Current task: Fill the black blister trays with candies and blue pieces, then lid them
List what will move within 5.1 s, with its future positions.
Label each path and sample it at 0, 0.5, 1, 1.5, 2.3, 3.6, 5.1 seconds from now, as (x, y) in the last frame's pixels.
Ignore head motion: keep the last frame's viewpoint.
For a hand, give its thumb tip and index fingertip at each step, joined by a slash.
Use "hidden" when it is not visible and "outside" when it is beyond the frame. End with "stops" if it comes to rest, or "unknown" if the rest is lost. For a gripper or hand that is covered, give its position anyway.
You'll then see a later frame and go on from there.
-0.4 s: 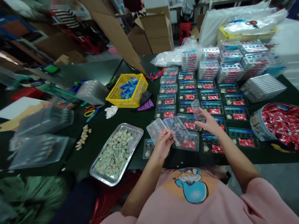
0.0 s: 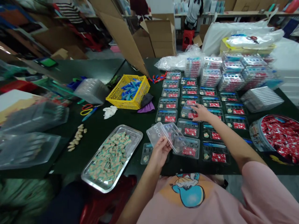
stack of clear plastic lids: (164, 137) (164, 136) (161, 135) (159, 137) (156, 138) (158, 130) (156, 135)
clear plastic lid: hidden hidden hidden hidden (175, 136) (188, 101) (190, 102)
left hand: (168, 139)/(166, 141) (168, 139)/(165, 141) (172, 135)/(170, 138) (176, 139)/(175, 141) (174, 139)/(173, 142) (163, 131)/(162, 134) (153, 136)/(153, 138)
right hand: (194, 120)/(191, 107) (193, 121)/(186, 110) (179, 130)/(176, 117) (177, 143)/(173, 130) (179, 140)/(173, 132) (190, 106)/(186, 98) (184, 109)/(182, 97)

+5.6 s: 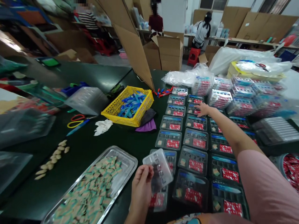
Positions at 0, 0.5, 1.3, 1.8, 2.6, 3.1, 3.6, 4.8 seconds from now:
stack of clear plastic lids: (158, 168) (158, 169) (161, 167) (166, 174) (177, 188) (174, 184) (172, 177) (172, 187)
left hand: (149, 168)/(148, 169) (149, 164)/(148, 165) (148, 174)/(143, 167) (158, 184)/(157, 170) (174, 196)/(170, 169) (167, 189)/(167, 169) (164, 180)/(165, 176) (170, 199)/(169, 197)
right hand: (198, 117)/(194, 106) (196, 116)/(194, 108) (168, 169)/(164, 156) unknown

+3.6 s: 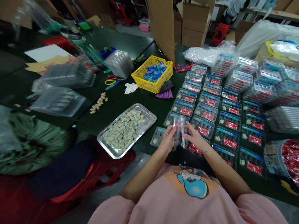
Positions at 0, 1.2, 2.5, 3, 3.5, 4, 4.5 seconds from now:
stack of clear plastic lids: (180, 132) (180, 135) (174, 123) (175, 122) (176, 121) (202, 136) (202, 136)
left hand: (176, 126)/(176, 127) (181, 132)/(179, 134) (174, 114)/(172, 115) unknown
right hand: (182, 135)/(185, 121) (181, 139)/(178, 124) (210, 82)/(212, 71) (210, 82)/(208, 76) (206, 78)/(206, 74) (199, 117)/(196, 103) (214, 125)/(207, 113)

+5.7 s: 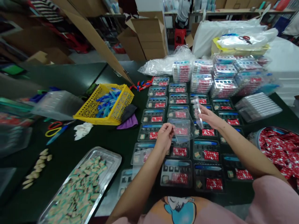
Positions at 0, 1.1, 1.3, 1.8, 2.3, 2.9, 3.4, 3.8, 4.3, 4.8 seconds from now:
clear plastic lid: (180, 130) (199, 99) stops
clear plastic lid: (198, 113) (252, 135) (252, 136) (252, 136) (248, 134) (234, 137) (233, 142) (239, 124) (201, 111) (200, 111)
clear plastic lid: hidden hidden hidden hidden hidden hidden hidden (222, 114) (175, 116) (179, 118)
left hand: (173, 125)/(171, 128) (201, 100)/(200, 100) (203, 104)/(203, 103) (205, 102)/(202, 97) (207, 102)/(203, 97) (240, 138)/(233, 137) (240, 142)/(231, 142) (212, 120)/(205, 121) (169, 122)/(166, 124) (173, 122)/(171, 126)
right hand: (198, 115)/(194, 105) (260, 145)/(247, 127) (259, 147)/(247, 128) (258, 147)/(247, 129) (254, 144)/(244, 127) (230, 141)/(229, 125) (232, 145)/(224, 128) (236, 128)/(238, 114) (204, 118)/(199, 105) (201, 119)/(198, 109)

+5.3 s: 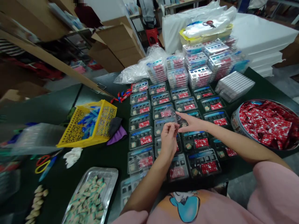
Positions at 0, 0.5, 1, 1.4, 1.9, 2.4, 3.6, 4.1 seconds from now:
stack of clear plastic lids: (135, 185) (135, 185) (135, 185) (124, 185) (127, 196) outside (172, 214) (172, 214)
clear plastic lid: (175, 120) (190, 121) stops
left hand: (175, 124)/(174, 127) (155, 142)/(153, 140) (142, 157)/(141, 155) (130, 166)/(125, 162) (132, 181)/(127, 174) (125, 194)/(143, 168) (176, 177)/(175, 173) (178, 177)/(176, 175)
right hand: (178, 133)/(173, 113) (198, 126)/(189, 113) (195, 128)/(187, 118) (170, 143)/(164, 133) (145, 160)/(142, 154) (141, 164)/(142, 161) (176, 176)/(171, 158) (177, 176)/(171, 160)

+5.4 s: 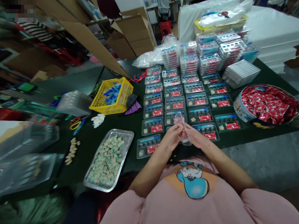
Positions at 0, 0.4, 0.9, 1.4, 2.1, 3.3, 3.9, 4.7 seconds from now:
stack of clear plastic lids: (182, 129) (184, 129) (183, 133) (183, 133) (183, 134) (180, 117) (176, 120) (179, 118)
clear plastic lid: hidden hidden hidden hidden hidden (229, 124) (206, 138) (203, 132)
left hand: (185, 127)/(182, 130) (182, 125)/(180, 127) (179, 126)/(177, 127) (179, 125)/(177, 127) (180, 125)/(177, 126) (167, 115)/(165, 116) (164, 117)/(163, 119) (170, 119)/(169, 121)
right hand: (184, 129)/(178, 123) (182, 135)/(184, 118) (182, 137)/(183, 121) (183, 138)/(181, 121) (183, 137)/(181, 122) (230, 138)/(229, 117) (213, 155)/(203, 137) (204, 139)/(199, 122)

